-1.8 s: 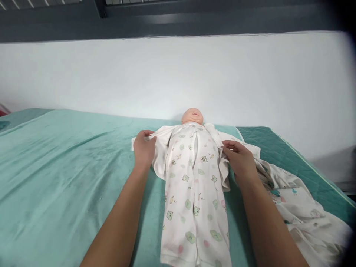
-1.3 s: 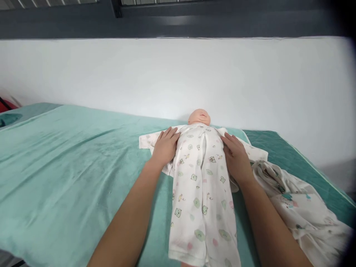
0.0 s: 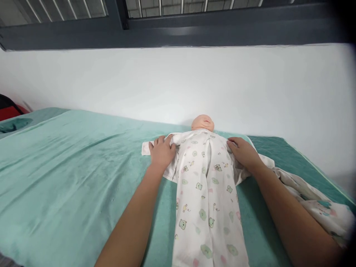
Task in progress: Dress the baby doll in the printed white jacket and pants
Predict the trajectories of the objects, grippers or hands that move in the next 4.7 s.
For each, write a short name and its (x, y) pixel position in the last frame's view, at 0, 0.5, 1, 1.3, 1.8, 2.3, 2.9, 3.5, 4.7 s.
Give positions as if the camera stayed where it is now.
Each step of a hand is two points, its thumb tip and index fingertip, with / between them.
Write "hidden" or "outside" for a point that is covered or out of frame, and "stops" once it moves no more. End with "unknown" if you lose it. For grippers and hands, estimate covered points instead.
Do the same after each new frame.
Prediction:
baby doll: (203, 133) (202, 133) (209, 132) (218, 131) (208, 134) (203, 132) (204, 130) (199, 131) (190, 126)
printed white jacket: (172, 162) (172, 164) (176, 162) (181, 160) (177, 163) (174, 159) (239, 166) (236, 165) (228, 163)
left hand: (173, 144)/(172, 135) (172, 145)/(173, 136) (166, 143)/(169, 137) (161, 146)/(166, 139) (170, 144)/(172, 134) (165, 146)/(169, 132) (232, 144)/(235, 145) (233, 147)/(232, 144) (221, 137)/(225, 133)
right hand: (229, 142)/(228, 139) (175, 143)/(173, 139) (183, 141)/(177, 137) (192, 135)/(184, 131) (178, 139)/(174, 133) (230, 146)/(227, 139) (236, 145)/(236, 140) (246, 146)/(241, 142) (250, 146)/(243, 143)

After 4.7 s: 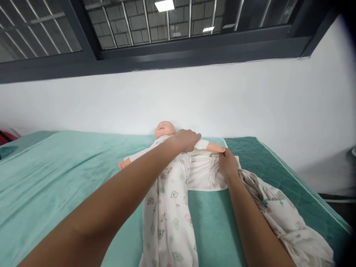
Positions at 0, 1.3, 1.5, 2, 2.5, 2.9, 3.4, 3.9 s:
baby doll: (165, 139) (173, 165) stops
printed white jacket: (205, 169) (136, 176) stops
printed white pants: (168, 208) (168, 214) (169, 215) (170, 218) (172, 228) (172, 231) (171, 235) (172, 238)
left hand: (191, 148)/(196, 143) (159, 161)/(164, 161) (165, 160)/(166, 156) (174, 168)/(168, 166) (174, 169)/(169, 170) (169, 177)/(163, 180) (158, 180)/(160, 182) (152, 183)/(156, 189)
right hand: (220, 152)/(216, 149) (182, 166)/(177, 160) (179, 170)/(177, 153) (175, 175)/(179, 161) (176, 173)/(182, 171) (177, 177)/(186, 177) (184, 191)/(189, 180) (186, 194)/(193, 183)

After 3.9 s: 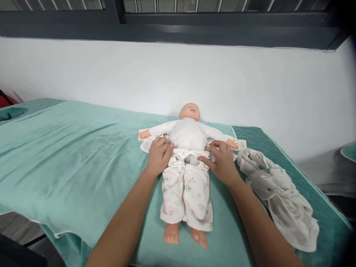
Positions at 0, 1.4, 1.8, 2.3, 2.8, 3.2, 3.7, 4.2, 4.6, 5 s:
left hand: (173, 144)/(173, 152) (172, 143)/(172, 148) (173, 140)/(173, 147) (173, 140)/(173, 147) (173, 140)/(172, 147) (173, 140)/(172, 147) (172, 140)/(172, 147) (172, 140)/(172, 147) (179, 150)/(175, 148) (180, 152)/(173, 151)
right hand: (199, 158)/(205, 151) (204, 161)/(208, 150) (203, 156)/(203, 146) (205, 147)/(203, 139) (212, 140)/(209, 135) (206, 141)/(203, 134) (212, 137)/(212, 131) (207, 143)/(204, 136) (197, 155)/(205, 142) (195, 160)/(198, 148)

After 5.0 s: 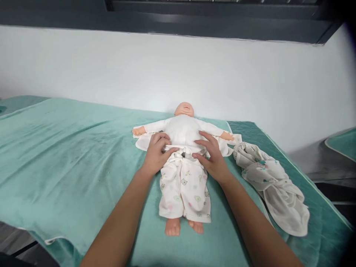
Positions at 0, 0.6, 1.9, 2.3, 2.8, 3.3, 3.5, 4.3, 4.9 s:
printed white pants: (184, 182) (186, 183) (187, 183) (187, 181) (186, 171) (187, 178) (186, 180) (185, 180) (188, 184)
left hand: (177, 148)/(170, 148) (174, 149)/(167, 159) (169, 170)/(171, 156) (168, 163)/(170, 156) (166, 155)/(169, 147) (162, 173)/(167, 165) (163, 173)/(167, 165) (163, 171)/(168, 165) (163, 187)/(170, 182)
right hand: (192, 156)/(195, 144) (190, 156)/(199, 154) (200, 178)/(203, 161) (197, 172)/(206, 163) (197, 168)/(201, 148) (195, 170)/(198, 154) (192, 169)/(198, 161) (194, 186)/(199, 171) (195, 183)/(200, 173)

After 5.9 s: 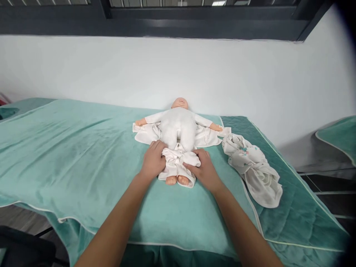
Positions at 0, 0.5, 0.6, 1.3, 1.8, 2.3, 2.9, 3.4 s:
printed white pants: (179, 163) (178, 169) (179, 168) (177, 195) (176, 183) (171, 205) (140, 210) (122, 192)
left hand: (160, 158)/(167, 153) (167, 189)/(170, 164) (171, 197)/(169, 164) (167, 208)/(169, 199) (166, 187)/(165, 183) (133, 241)/(148, 201) unknown
right hand: (185, 163)/(190, 156) (185, 172)/(187, 166) (185, 193)/(185, 165) (181, 221)/(174, 204) (183, 188)/(181, 174) outside/(188, 209) unknown

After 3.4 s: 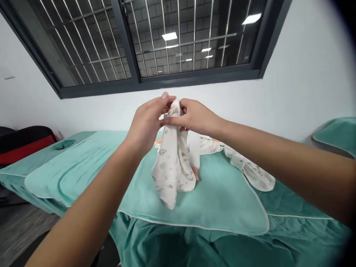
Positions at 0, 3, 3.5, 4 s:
baby doll: (194, 148) (138, 141) stops
printed white jacket: (210, 146) (210, 146) (187, 148) (192, 139)
printed white pants: (173, 158) (171, 168) (170, 172) (185, 154)
left hand: (172, 97)/(175, 103) (131, 141)/(133, 145) (157, 153)/(157, 155) (180, 143)/(182, 135)
right hand: (164, 122)/(173, 115) (142, 130)/(145, 128) (182, 139)/(186, 138) (185, 137)/(183, 140)

